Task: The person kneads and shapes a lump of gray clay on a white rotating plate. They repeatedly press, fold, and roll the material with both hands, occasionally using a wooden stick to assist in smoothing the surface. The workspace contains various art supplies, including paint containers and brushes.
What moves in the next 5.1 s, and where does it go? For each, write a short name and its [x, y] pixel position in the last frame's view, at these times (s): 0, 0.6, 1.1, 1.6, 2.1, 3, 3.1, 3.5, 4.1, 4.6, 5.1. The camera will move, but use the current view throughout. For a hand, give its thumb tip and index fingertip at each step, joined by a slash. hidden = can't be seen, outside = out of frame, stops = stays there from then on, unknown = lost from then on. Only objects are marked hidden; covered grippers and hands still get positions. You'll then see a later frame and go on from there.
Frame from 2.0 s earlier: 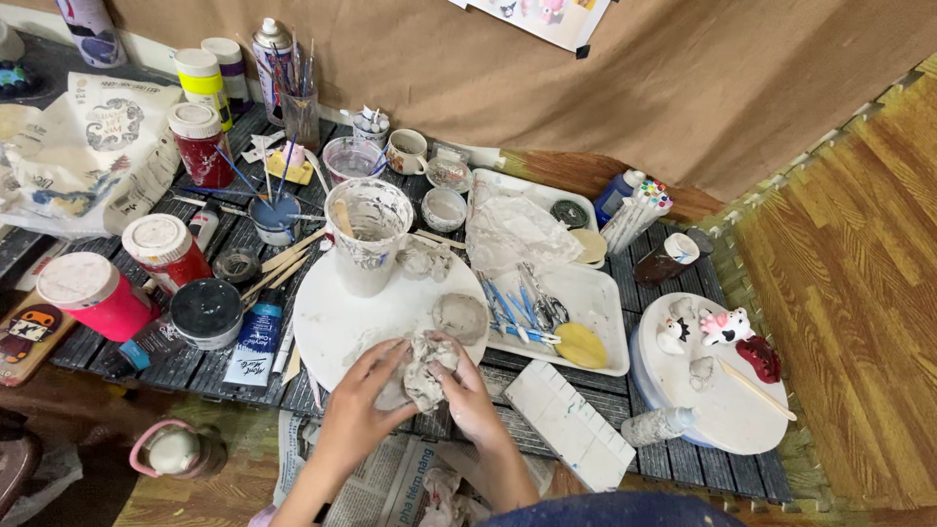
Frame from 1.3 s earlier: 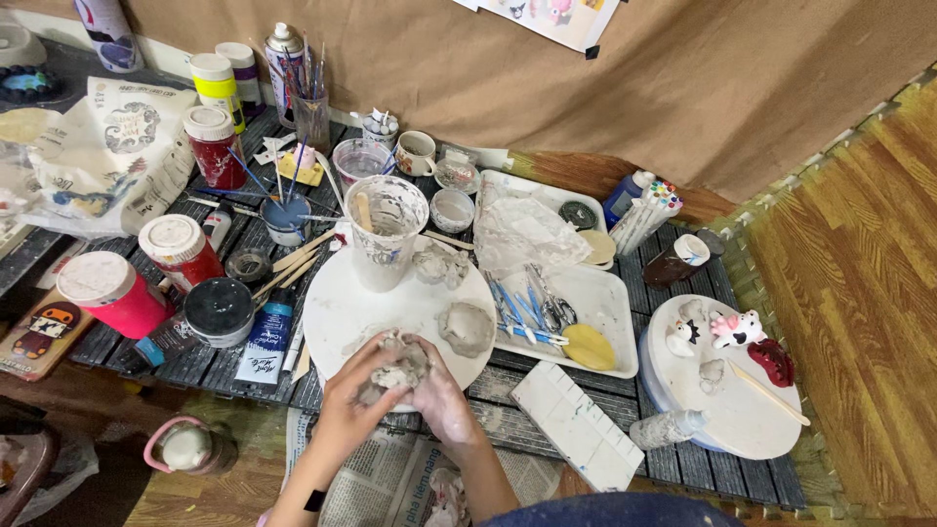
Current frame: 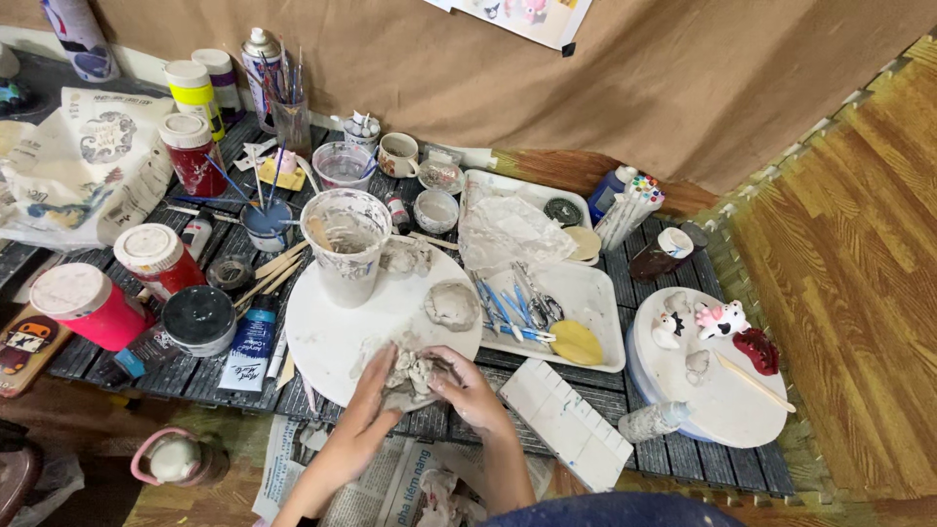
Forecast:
left hand: [397, 412]/[392, 347] [407, 391]/[397, 360] [392, 374]/[384, 352] [383, 387]/[387, 354] [407, 385]/[405, 352] [395, 382]/[387, 357] [390, 379]/[384, 356] [371, 383]/[376, 348] [384, 399]/[384, 352] [385, 379]/[378, 357] [383, 381]/[386, 377]
right hand: [425, 382]/[420, 350] [419, 377]/[419, 352] [427, 369]/[415, 350] [413, 381]/[411, 363] [419, 374]/[423, 348] [417, 374]/[412, 355] [417, 371]/[412, 354] [427, 371]/[413, 349] [402, 390]/[406, 353] [407, 375]/[412, 352] [420, 375]/[423, 337]

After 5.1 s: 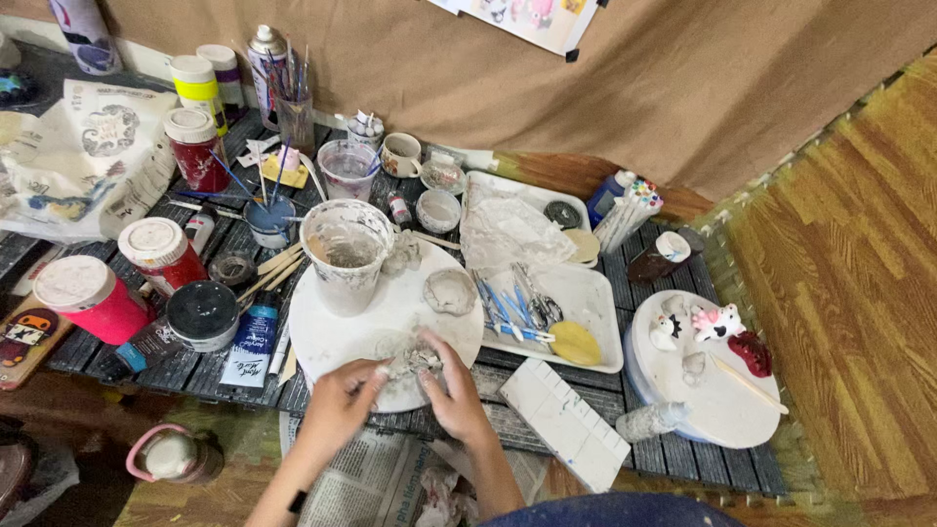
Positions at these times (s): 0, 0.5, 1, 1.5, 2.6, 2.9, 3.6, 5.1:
left hand: [387, 374]/[389, 371] [424, 390]/[425, 333] [424, 374]/[422, 343] [424, 392]/[415, 331] [407, 378]/[413, 349] [405, 376]/[405, 352] [358, 361]/[373, 343] [371, 373]/[377, 353]
right hand: [425, 369]/[428, 332] [421, 387]/[438, 329] [432, 379]/[437, 339] [444, 361]/[450, 332] [423, 376]/[425, 346] [430, 374]/[428, 352] [402, 378]/[450, 330] [416, 378]/[428, 342]

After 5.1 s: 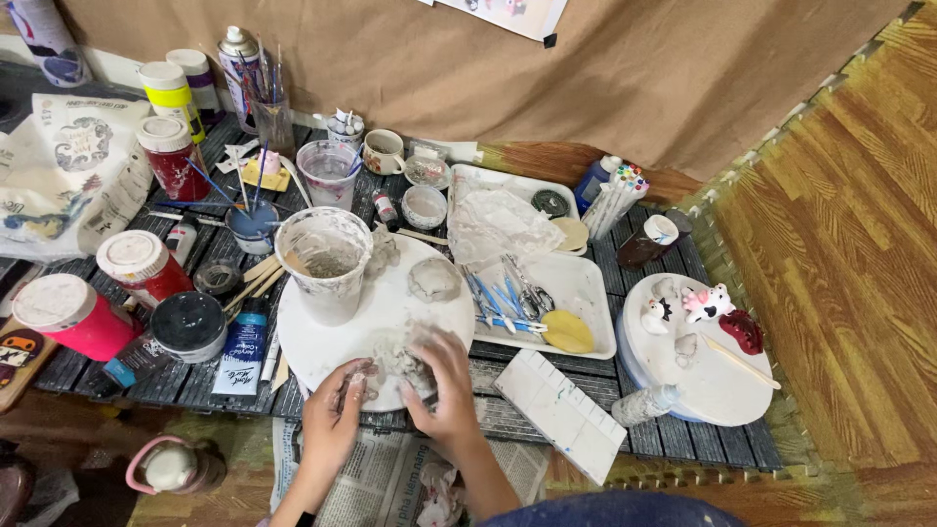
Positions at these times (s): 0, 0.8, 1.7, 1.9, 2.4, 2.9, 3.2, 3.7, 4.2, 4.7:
kneaded lump of gray clay: [414, 366] [398, 360] [394, 369] [394, 362] [388, 354] [397, 335] [404, 336] [402, 371] [383, 366] [387, 362]
left hand: [359, 382]/[364, 361] [335, 365]/[357, 358] [329, 370]/[342, 361] [321, 368]/[340, 360] [324, 371]/[342, 362] [331, 369]/[343, 361] [341, 373]/[354, 367] stops
right hand: [403, 384]/[413, 348] [369, 345]/[386, 355] [396, 393]/[401, 348] [386, 381]/[391, 335] [378, 368]/[378, 341] [376, 323]/[394, 330] [394, 332]/[400, 318] [398, 380]/[386, 349] [365, 377]/[365, 348] [359, 348]/[371, 353]

